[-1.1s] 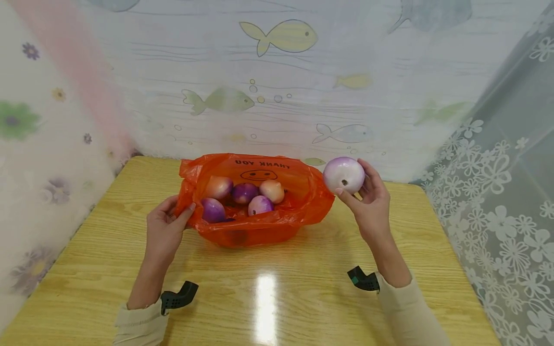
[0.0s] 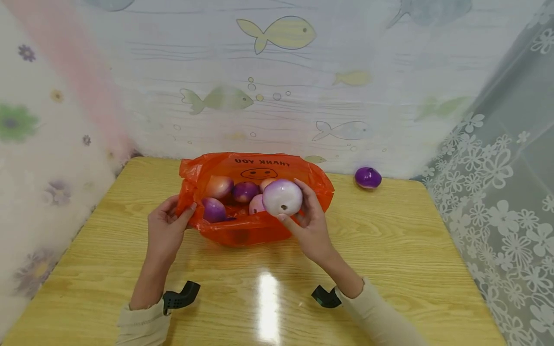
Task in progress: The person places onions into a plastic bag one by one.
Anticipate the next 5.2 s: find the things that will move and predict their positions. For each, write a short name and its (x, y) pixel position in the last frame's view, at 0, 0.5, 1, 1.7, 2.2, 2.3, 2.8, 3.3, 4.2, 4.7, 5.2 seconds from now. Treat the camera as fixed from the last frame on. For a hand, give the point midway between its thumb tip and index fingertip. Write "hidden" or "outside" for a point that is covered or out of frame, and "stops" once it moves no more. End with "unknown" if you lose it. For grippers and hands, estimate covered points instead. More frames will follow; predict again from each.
pale purple-white onion: (282, 198) (268, 197) (250, 192) (240, 187) (237, 188) (237, 188) (238, 206) stops
right hand: (283, 197) (268, 196) (250, 190) (239, 185) (237, 185) (237, 186) (238, 185) (246, 182) (333, 166) (362, 180) (373, 185)

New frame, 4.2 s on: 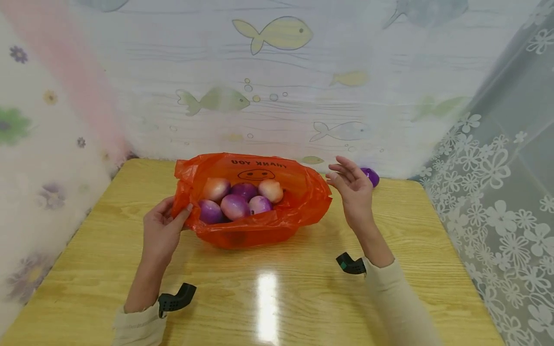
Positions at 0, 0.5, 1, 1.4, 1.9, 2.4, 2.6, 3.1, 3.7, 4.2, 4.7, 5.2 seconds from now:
dark purple onion: (369, 178) (369, 178) (369, 178) (369, 178) (366, 178) (364, 177) (364, 178) (356, 180) (346, 187) (349, 186) (334, 180) (277, 191)
right hand: (331, 167) (360, 181) (371, 185) (372, 181) (367, 177) (363, 175) (363, 175) (354, 179) (345, 184) (348, 182) (333, 180) (276, 189)

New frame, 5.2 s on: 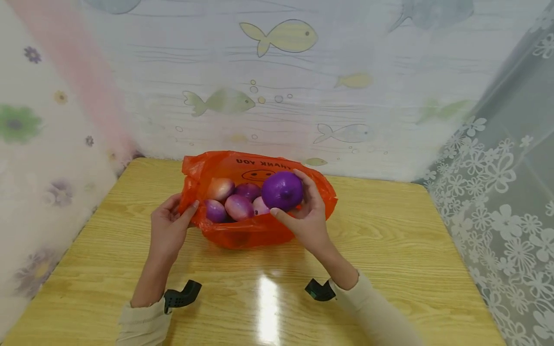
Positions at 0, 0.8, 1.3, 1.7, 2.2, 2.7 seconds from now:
dark purple onion: (282, 191) (261, 187) (258, 184) (254, 182) (250, 180) (241, 178)
right hand: (280, 190) (258, 184) (254, 181) (251, 179) stops

